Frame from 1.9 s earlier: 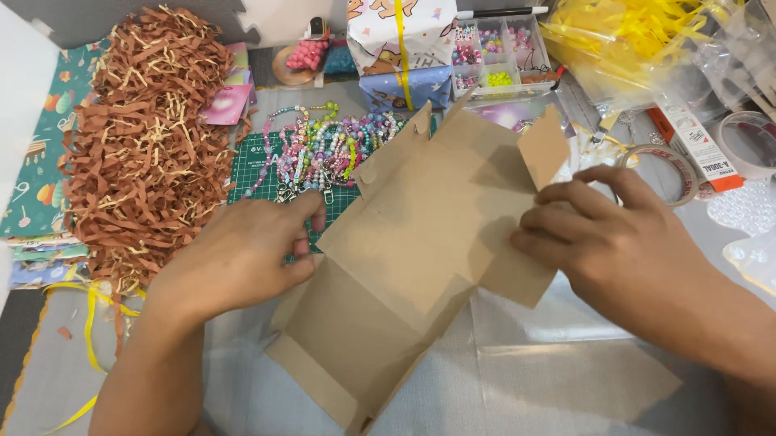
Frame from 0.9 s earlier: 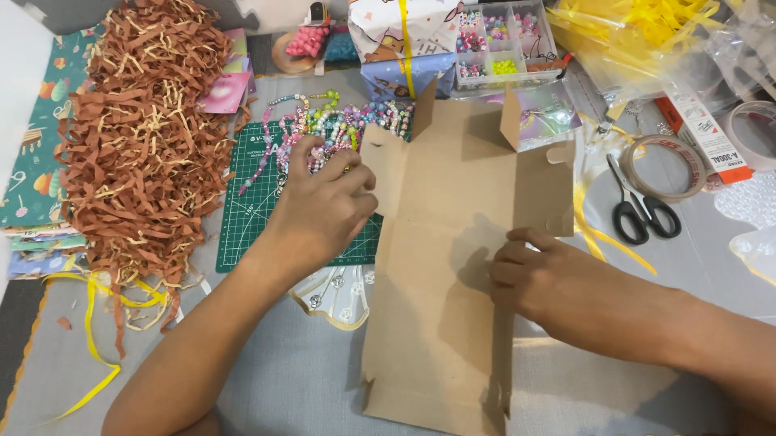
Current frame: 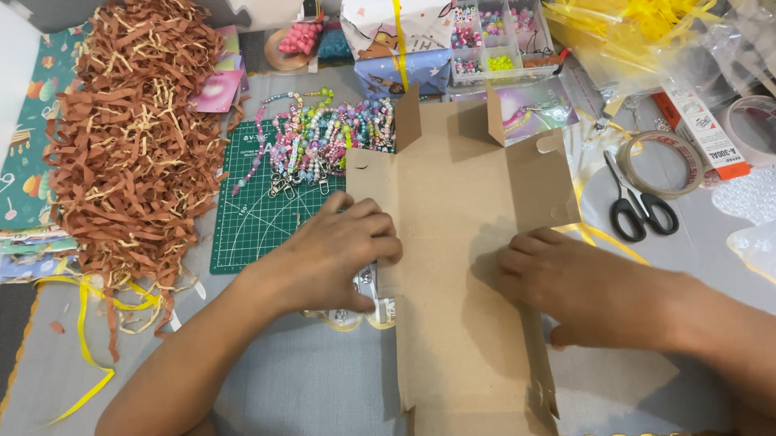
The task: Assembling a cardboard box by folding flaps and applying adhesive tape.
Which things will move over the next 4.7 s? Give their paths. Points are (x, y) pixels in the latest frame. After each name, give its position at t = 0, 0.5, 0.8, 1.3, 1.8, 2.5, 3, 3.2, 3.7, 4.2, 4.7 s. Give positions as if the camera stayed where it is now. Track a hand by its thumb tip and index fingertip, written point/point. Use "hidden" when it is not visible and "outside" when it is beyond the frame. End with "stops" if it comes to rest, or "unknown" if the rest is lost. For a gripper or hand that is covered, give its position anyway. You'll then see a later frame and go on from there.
brown cardboard box blank: (461, 254) (464, 258) (476, 247) (484, 212) (472, 205) (465, 205) (469, 210) (473, 218) (472, 218) (467, 220) (457, 218)
left hand: (370, 310)/(386, 265) (397, 393)/(420, 378) (405, 358)/(404, 360) (403, 219)/(391, 224) (415, 222)/(392, 195) (413, 254)/(389, 184) (415, 285)/(403, 220) (414, 224)/(398, 202) (409, 230)/(407, 220) (405, 227)/(406, 189) (446, 292)/(460, 227)
right hand: (556, 357)/(500, 292) (552, 317)/(555, 340) (560, 311)/(567, 307) (569, 287)/(545, 270) (533, 252)/(531, 216) (529, 249)/(544, 174) (545, 206)/(540, 155) (566, 183)/(534, 155) (550, 202)/(542, 164) (521, 217)/(518, 194) (507, 229)/(490, 217)

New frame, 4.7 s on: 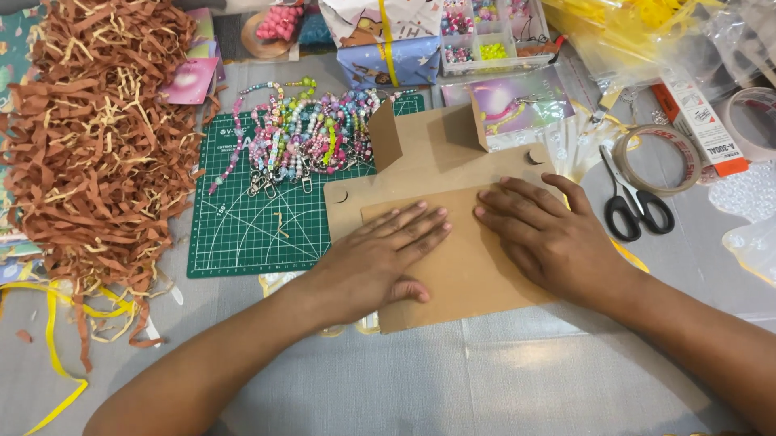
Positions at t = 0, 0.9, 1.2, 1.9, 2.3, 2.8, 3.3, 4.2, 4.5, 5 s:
brown cardboard box blank: (446, 218) (446, 218) (445, 217) (448, 221) (447, 217) (465, 244) (468, 235) (456, 243) stops
left hand: (434, 296)/(449, 227) (409, 298)/(393, 236) (417, 304)/(392, 249) (418, 191)/(353, 105) (364, 175)/(321, 100) (372, 188)/(387, 141) (365, 178)/(382, 167) (347, 168)/(369, 166) (341, 200)/(389, 205) (418, 224)/(434, 199)
right hand: (498, 230)/(480, 217) (482, 254)/(500, 217) (484, 251)/(501, 215) (485, 261)/(507, 224) (491, 232)/(505, 200) (496, 240)/(549, 168) (571, 175)/(565, 170) (553, 200)/(562, 188) (572, 205)/(545, 182) (586, 212)/(529, 186)

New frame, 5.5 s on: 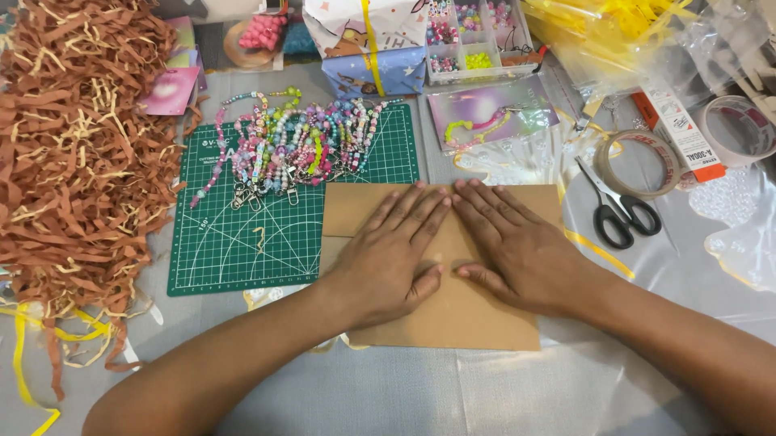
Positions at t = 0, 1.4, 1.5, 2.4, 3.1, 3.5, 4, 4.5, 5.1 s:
brown cardboard box blank: (443, 258) (439, 258) (442, 261) (442, 275) (440, 263) (440, 264) (441, 266) (441, 277) (443, 287)
left hand: (443, 268)/(450, 199) (384, 217)/(376, 186) (384, 220)/(376, 179) (359, 231)/(356, 237) (430, 270)/(438, 212) (428, 269)/(433, 209) (422, 256)/(421, 210) (434, 270)/(404, 226) (439, 310)/(435, 230)
right hand: (457, 271)/(452, 197) (467, 294)/(528, 194) (472, 295)/(530, 192) (481, 280)/(505, 186) (484, 242)/(487, 183) (464, 257)/(466, 225) (495, 241)/(495, 193) (481, 313)/(479, 252) (515, 247)/(511, 209)

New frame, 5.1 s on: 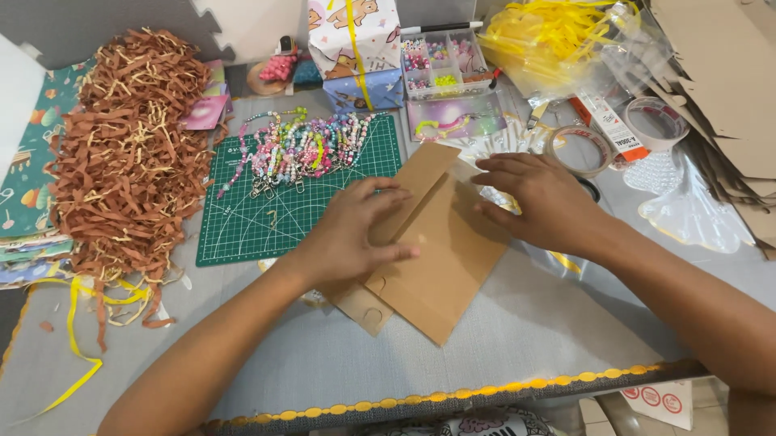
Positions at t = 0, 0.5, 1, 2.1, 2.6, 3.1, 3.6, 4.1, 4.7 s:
brown cardboard box blank: (422, 243) (414, 238) (439, 241) (441, 242) (438, 241) (410, 236) (424, 231) (449, 230) (448, 214)
left hand: (416, 253)/(412, 195) (377, 218)/(382, 175) (411, 260)/(412, 217) (403, 300)/(388, 231) (368, 352)/(410, 267) (332, 257)/(330, 257) (313, 280)/(321, 282) (337, 341)/(339, 293) (342, 278)/(353, 228)
right hand: (478, 210)/(474, 182) (443, 284)/(432, 226) (440, 206)/(437, 195) (424, 225)/(427, 166) (440, 329)/(427, 254) (422, 341)/(397, 266) (524, 264)/(519, 235) (509, 278)/(509, 259) (430, 256)/(427, 241)

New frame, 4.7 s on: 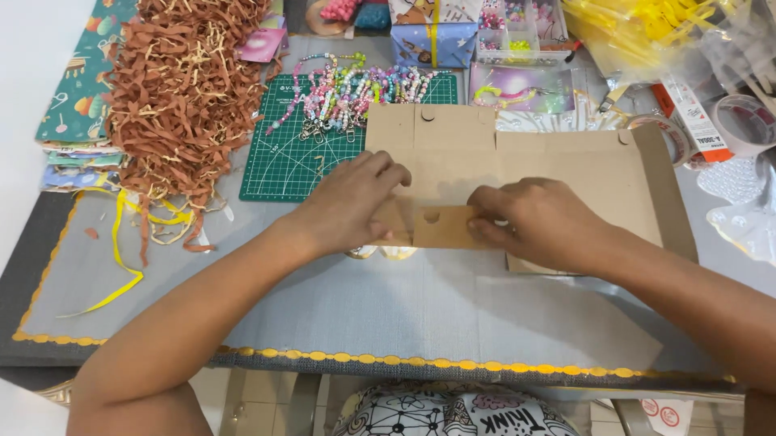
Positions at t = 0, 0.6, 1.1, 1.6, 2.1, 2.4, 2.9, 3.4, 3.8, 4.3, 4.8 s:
brown cardboard box blank: (509, 188) (510, 192) (514, 192) (506, 204) (504, 207) (487, 194) (493, 205) stops
left hand: (387, 236)/(406, 187) (405, 270)/(409, 246) (413, 249)/(392, 255) (415, 264)/(406, 274) (394, 165)/(362, 108) (388, 141)/(382, 127) (360, 150)/(387, 140) (385, 160)/(402, 148) (396, 135)/(403, 157) (424, 193)/(428, 147) (422, 206)/(388, 155)
right hand: (480, 229)/(480, 213) (470, 269)/(456, 260) (530, 260)/(502, 249) (509, 209)/(502, 209) (517, 187)/(517, 137) (507, 112)/(518, 60) (461, 147)/(454, 147) (459, 181)/(446, 153) (455, 155)/(440, 152) (419, 217)/(424, 159) (414, 227)/(453, 149)

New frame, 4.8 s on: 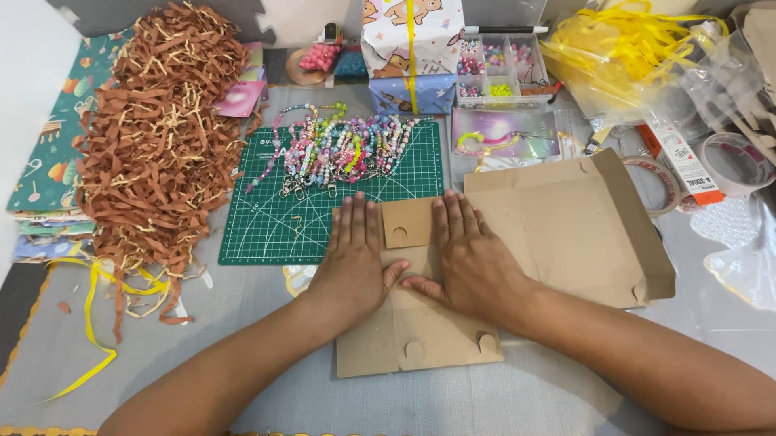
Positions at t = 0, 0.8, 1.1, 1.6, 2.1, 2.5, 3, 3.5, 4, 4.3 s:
brown cardboard box blank: (487, 258) (486, 259) (486, 258) (475, 265) (475, 263) (472, 265) (461, 263) stops
left hand: (409, 261)/(372, 207) (418, 260)/(417, 208) (417, 263)/(414, 210) (435, 257)/(402, 218) (495, 261)/(465, 202) (495, 257)/(462, 205) (472, 240)/(474, 196) (488, 240)/(473, 220) (530, 260)/(501, 209) (529, 264)/(501, 204)
right hand: (401, 285)/(438, 201) (426, 266)/(437, 204) (501, 192)/(488, 167) (496, 210)/(484, 211) (499, 210)/(478, 214) (526, 198)/(505, 201) (556, 194)/(546, 161) (555, 223)/(527, 208) (571, 205)/(551, 210) (596, 183)/(600, 173)

